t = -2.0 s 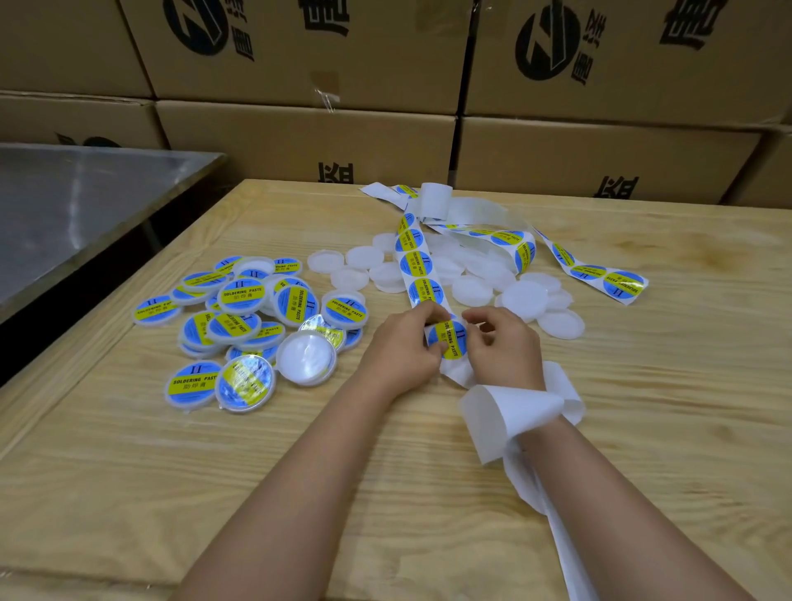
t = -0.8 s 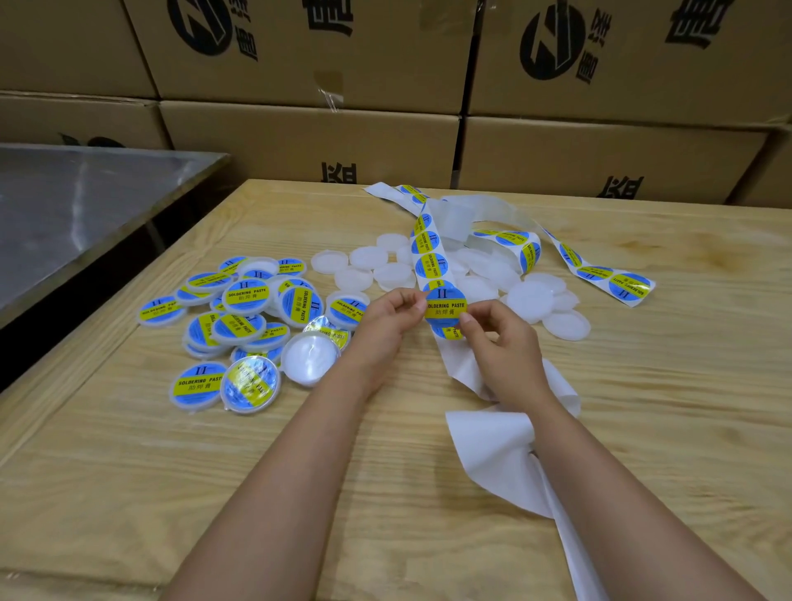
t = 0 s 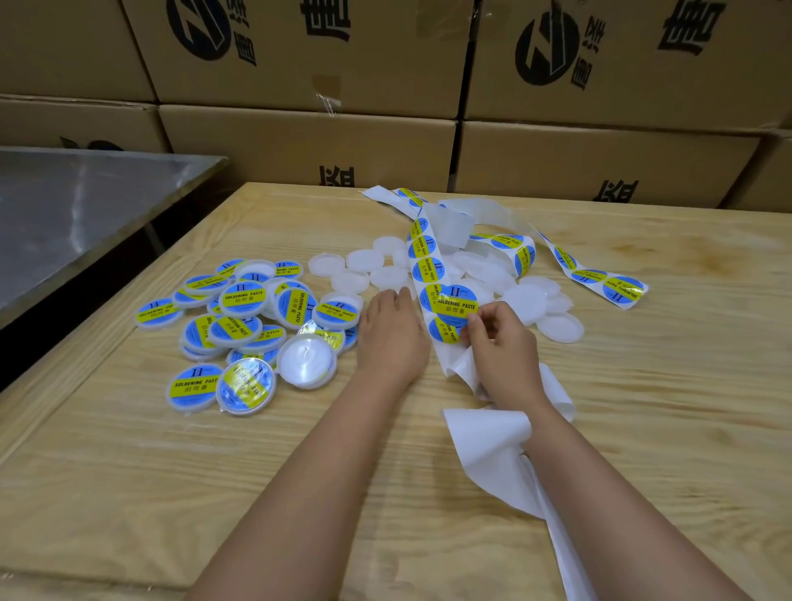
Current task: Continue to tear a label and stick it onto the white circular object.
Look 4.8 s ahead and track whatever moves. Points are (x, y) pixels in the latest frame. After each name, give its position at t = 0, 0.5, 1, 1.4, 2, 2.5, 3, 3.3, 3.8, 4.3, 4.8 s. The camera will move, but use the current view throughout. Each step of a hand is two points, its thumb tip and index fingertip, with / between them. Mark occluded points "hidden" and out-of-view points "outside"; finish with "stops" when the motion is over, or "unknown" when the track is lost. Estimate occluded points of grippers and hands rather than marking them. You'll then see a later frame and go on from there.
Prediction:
round blue and yellow label: (455, 304) (466, 289) (496, 262) (471, 294) (455, 312) (455, 314) (457, 312) (456, 312) (460, 312) (477, 320) (469, 309)
white round plastic lid: (389, 279) (409, 300) (457, 312) (444, 304) (455, 312) (455, 314) (457, 313) (456, 312) (460, 312) (477, 321) (469, 310)
left hand: (408, 316)/(401, 289) (394, 288)/(396, 294) (432, 311)/(446, 307) (420, 306)/(431, 302) (428, 309)/(437, 303) (436, 308)/(442, 307) (438, 312)/(440, 306) (441, 310)/(441, 303) (441, 313)/(440, 308) (453, 321)/(462, 316) (441, 313)/(446, 301)
right hand: (472, 315)/(469, 322) (464, 315)/(474, 306) (466, 309)/(491, 279) (488, 298)/(484, 307) (473, 306)/(471, 320) (472, 310)/(472, 322) (471, 312)/(477, 326) (471, 311)/(477, 325) (471, 309)/(484, 302) (498, 296)/(502, 323) (451, 312)/(483, 310)

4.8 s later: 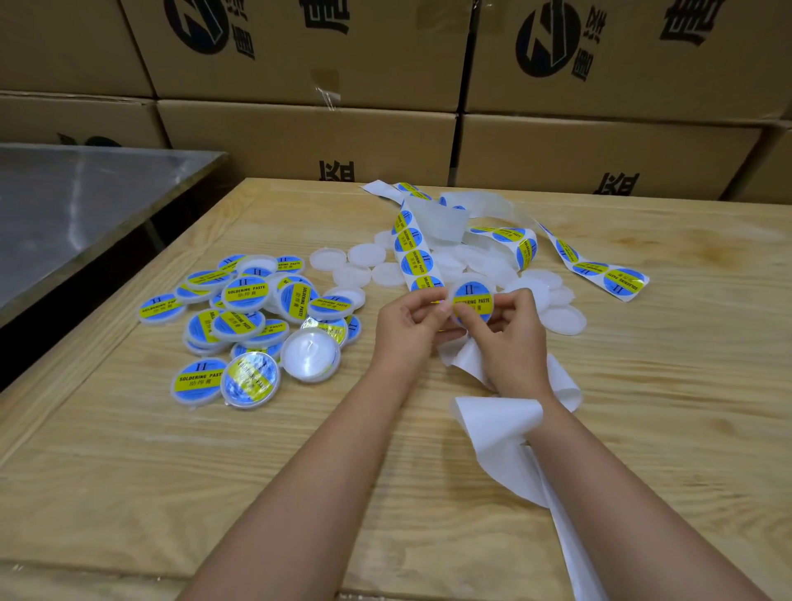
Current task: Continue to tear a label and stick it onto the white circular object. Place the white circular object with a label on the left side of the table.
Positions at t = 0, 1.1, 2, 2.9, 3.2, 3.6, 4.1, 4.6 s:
long backing strip of round labels: (463, 356) (449, 353) (450, 358) (455, 369) (454, 371) (461, 346) (453, 346) (472, 355)
round blue and yellow label: (471, 302) (300, 280) hidden hidden hidden hidden hidden hidden
white round plastic lid: (471, 302) (300, 280) hidden hidden hidden hidden hidden hidden
round blue and yellow label: hidden (434, 325) (434, 325) (451, 333) (458, 325) (446, 317) (448, 291) (471, 284)
left hand: (444, 306)/(449, 295) (277, 270)/(283, 256) (421, 318)/(418, 310) (443, 323)/(446, 310) (438, 322)/(444, 311) (436, 312)/(432, 312) (429, 298)/(442, 297) (469, 339)/(418, 260)
right hand: (454, 305)/(486, 303) (469, 306)/(465, 322) (469, 318)/(470, 334) (468, 332)/(456, 310) (451, 336)/(461, 294) (424, 332)/(456, 291) (463, 311)/(462, 311) (488, 301)/(484, 301)

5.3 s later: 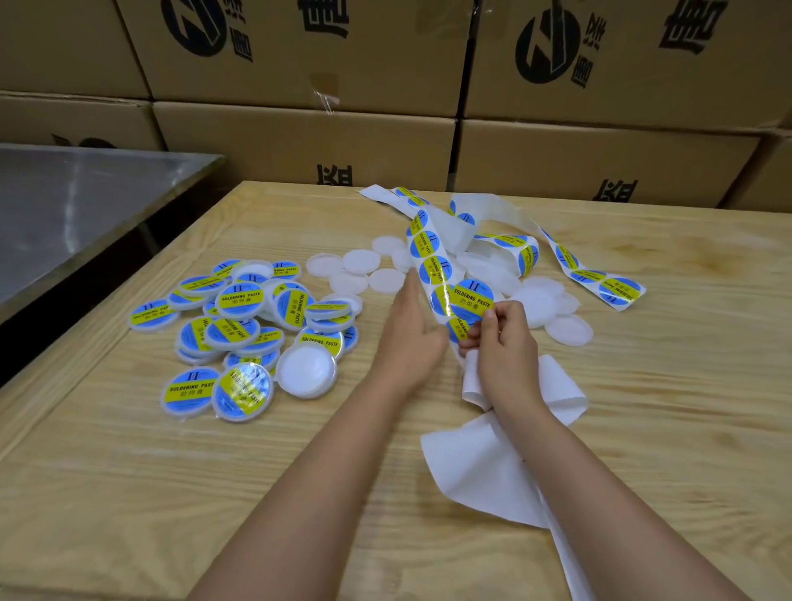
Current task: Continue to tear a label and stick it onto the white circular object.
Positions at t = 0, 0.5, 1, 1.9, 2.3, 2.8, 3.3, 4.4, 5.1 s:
round blue and yellow label: (470, 300) (475, 299) (475, 298) (488, 272) (492, 267) (457, 306) (454, 313) (463, 315) (471, 327)
white round plastic lid: (386, 281) (387, 279) (414, 315) (448, 312) (452, 307) (452, 312) (454, 313) (463, 315) (471, 327)
left hand: (452, 327)/(437, 266) (409, 312)/(391, 275) (420, 319)/(401, 307) (428, 314)/(411, 284) (427, 308)/(437, 304) (430, 306)/(439, 307) (433, 307)/(440, 309) (448, 319)/(449, 320) (454, 325)/(457, 326)
right hand: (488, 308)/(482, 316) (493, 307)/(486, 317) (493, 306)/(487, 316) (462, 319)/(483, 291) (463, 317)/(489, 289) (476, 309)/(466, 318) (472, 313)/(467, 327) (473, 309)/(472, 324) (472, 301)/(492, 325)

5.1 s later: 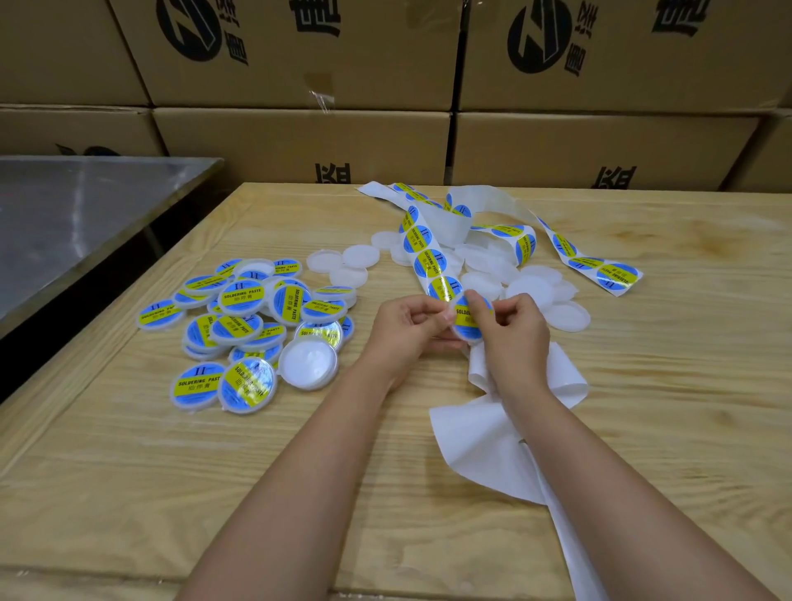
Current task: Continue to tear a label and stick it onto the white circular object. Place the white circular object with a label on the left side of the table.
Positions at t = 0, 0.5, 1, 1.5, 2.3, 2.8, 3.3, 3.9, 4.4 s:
long backing strip of round labels: (476, 358) (476, 358) (476, 358) (476, 358) (455, 347) (457, 349) (456, 352) (459, 355) (449, 357)
round blue and yellow label: (469, 316) (450, 305) (441, 308) (305, 275) (282, 299) stops
white round plastic lid: (469, 316) (450, 305) (441, 308) (305, 275) (282, 299) stops
left hand: (451, 314)/(455, 315) (431, 298)/(438, 297) (419, 295)/(434, 294) (280, 263)/(291, 248) (421, 304)/(424, 286) (439, 321)/(428, 291) (435, 324)/(429, 298) (437, 328)/(433, 319) (432, 329)/(439, 301)
right hand: (468, 290)/(490, 313) (449, 307)/(468, 299) (475, 297)/(470, 309) (474, 319)/(482, 293) (452, 333)/(459, 322) (448, 357)/(454, 315) (495, 366)/(466, 373) (462, 291)/(449, 305) (478, 279)/(453, 292)

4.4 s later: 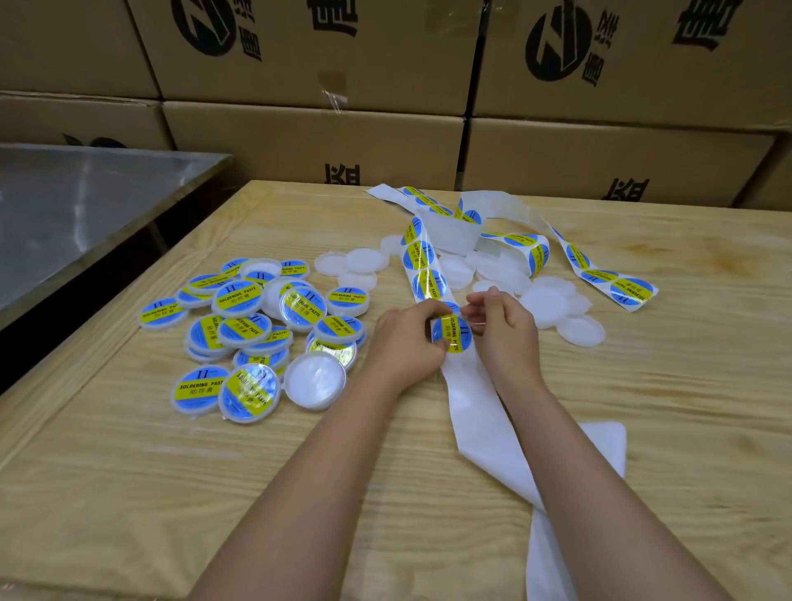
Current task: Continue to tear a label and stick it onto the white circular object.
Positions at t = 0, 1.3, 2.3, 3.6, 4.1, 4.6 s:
round blue and yellow label: (452, 333) (453, 291) (462, 285) (491, 241) (460, 284) (445, 299)
white round plastic lid: hidden (358, 279) (393, 296) (451, 326) (437, 302) (446, 299)
left hand: (442, 338)/(451, 310) (424, 301)/(434, 288) (392, 304)/(387, 296) (431, 305)/(450, 318) (421, 305)/(438, 305) (430, 300)/(438, 303)
right hand: (492, 289)/(466, 301) (470, 294)/(467, 306) (480, 292)/(475, 304) (466, 300)/(484, 262) (476, 288)/(469, 299) (464, 295)/(461, 312)

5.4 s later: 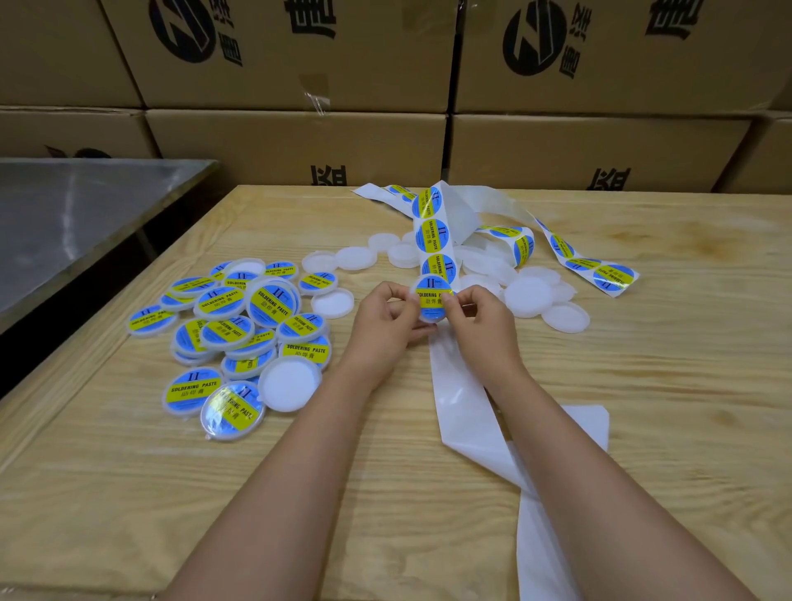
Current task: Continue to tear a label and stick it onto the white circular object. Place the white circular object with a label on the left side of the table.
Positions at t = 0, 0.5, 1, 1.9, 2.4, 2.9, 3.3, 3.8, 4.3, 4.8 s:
long backing strip of round labels: (448, 354) (448, 354) (448, 354) (448, 354) (448, 354) (423, 351) (422, 347) (424, 348) (433, 348) (435, 349)
round blue and yellow label: (432, 297) (438, 293) (428, 286) (445, 298) (418, 304) (405, 294) (289, 301) (287, 314) (285, 327) (285, 327)
white round plastic lid: (432, 297) (436, 293) (428, 286) (445, 298) (418, 304) (405, 294) (289, 301) (287, 314) (285, 327) (285, 327)
left hand: (417, 294)/(415, 301) (432, 303)/(422, 310) (414, 291)/(414, 295) (428, 299)/(438, 288) (398, 289)/(420, 289) (380, 268)/(391, 278) (255, 280)/(258, 283) (323, 271)/(327, 251) (422, 319)/(419, 294) (423, 326)/(436, 305)
right hand: (445, 294)/(449, 310) (442, 290)/(442, 305) (432, 289)/(475, 259) (427, 289)/(457, 297) (440, 296)/(447, 311) (434, 307)/(422, 296) (420, 326)/(420, 332) (421, 322)/(432, 334) (440, 316)/(448, 338) (436, 309)/(428, 291)

